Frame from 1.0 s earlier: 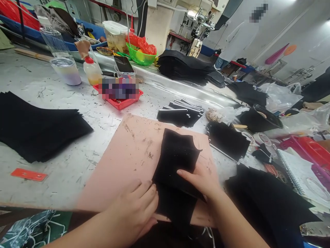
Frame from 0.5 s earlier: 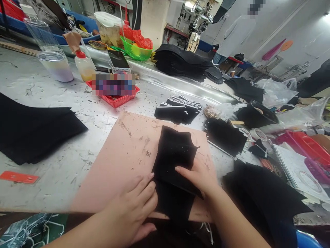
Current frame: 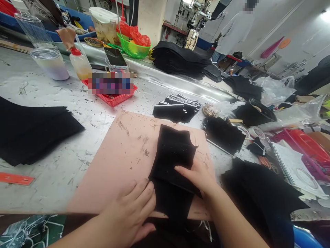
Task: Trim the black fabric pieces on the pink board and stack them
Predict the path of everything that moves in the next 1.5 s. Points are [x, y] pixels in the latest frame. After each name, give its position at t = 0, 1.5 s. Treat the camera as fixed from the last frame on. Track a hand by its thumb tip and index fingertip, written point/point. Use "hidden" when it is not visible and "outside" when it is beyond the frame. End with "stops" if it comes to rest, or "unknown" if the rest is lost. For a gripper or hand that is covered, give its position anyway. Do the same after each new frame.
black fabric strip with taped edge: [173, 200] [173, 213]
left hand: [158, 222]/[156, 196] [177, 241]/[176, 196]
right hand: [176, 166]/[174, 152] [191, 173]/[188, 157]

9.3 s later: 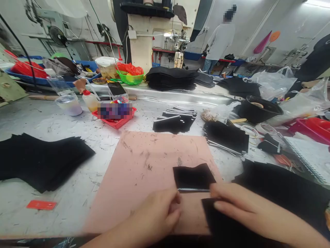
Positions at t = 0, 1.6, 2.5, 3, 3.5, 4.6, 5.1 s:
small black fabric piece with taped edge: [194, 178] [193, 174] [194, 177] [192, 174] [192, 174] [190, 170] [192, 170]
large black fabric panel: [232, 224] [193, 210] [191, 202] [197, 206] [201, 207] [208, 206] [200, 212]
left hand: [175, 209]/[176, 205] [170, 204]/[180, 199] [172, 197]/[173, 202] [165, 198]/[177, 191] [177, 201]/[185, 185] [202, 215]/[204, 187] [191, 188]/[198, 178]
right hand: [218, 202]/[215, 207] [189, 185]/[192, 194] [189, 192]/[190, 195] [217, 193]/[212, 194] [213, 189]/[209, 192] [224, 185]/[226, 192] [219, 195]/[216, 195]

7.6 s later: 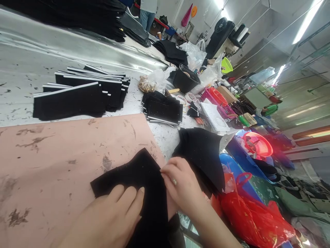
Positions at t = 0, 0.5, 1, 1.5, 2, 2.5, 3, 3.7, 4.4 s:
small black fabric piece with taped edge: [126, 174] [126, 174] [120, 181] [119, 128] [128, 129] stops
large black fabric panel: [150, 217] [149, 231] [136, 206] [140, 165] [128, 200] [128, 200] [128, 200] [128, 200] [134, 170]
black fabric strip with taped edge: [67, 102] [67, 102] [63, 107] [67, 111] hidden hidden outside outside outside
left hand: [130, 213]/[141, 197] [134, 229]/[137, 215] [43, 123]/[39, 118] [47, 113]/[39, 106] unknown
right hand: [167, 173]/[161, 175] [160, 201]/[141, 186] [140, 168]/[134, 159] [124, 112]/[121, 104] unknown

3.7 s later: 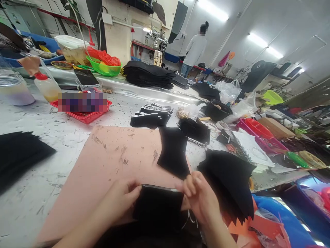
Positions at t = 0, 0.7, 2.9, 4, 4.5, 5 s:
small black fabric piece with taped edge: [173, 133] [173, 133] [169, 140] stops
large black fabric panel: [174, 156] [172, 157] [166, 162] [172, 166] stops
black fabric strip with taped edge: [159, 205] [166, 196] [168, 200] [172, 215] [147, 197] [148, 196]
left hand: [146, 188]/[143, 197] [144, 192]/[151, 181] [154, 200]/[151, 184] [172, 234]/[170, 195] outside/[182, 201] outside/[193, 207]
right hand: [194, 177]/[194, 184] [181, 166]/[186, 158] [172, 172]/[172, 156] [182, 179]/[178, 164] [181, 178]/[179, 167] [179, 162]/[177, 157]

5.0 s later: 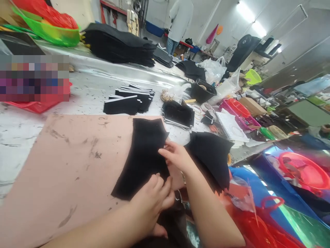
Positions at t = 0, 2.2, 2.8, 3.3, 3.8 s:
small black fabric piece with taped edge: hidden [171, 111] [139, 130] [151, 144] [152, 145]
right hand: [159, 151]/[158, 146] [162, 117]/[164, 113] [148, 138]/[144, 141] [138, 152]/[130, 157] [144, 157]/[136, 159]

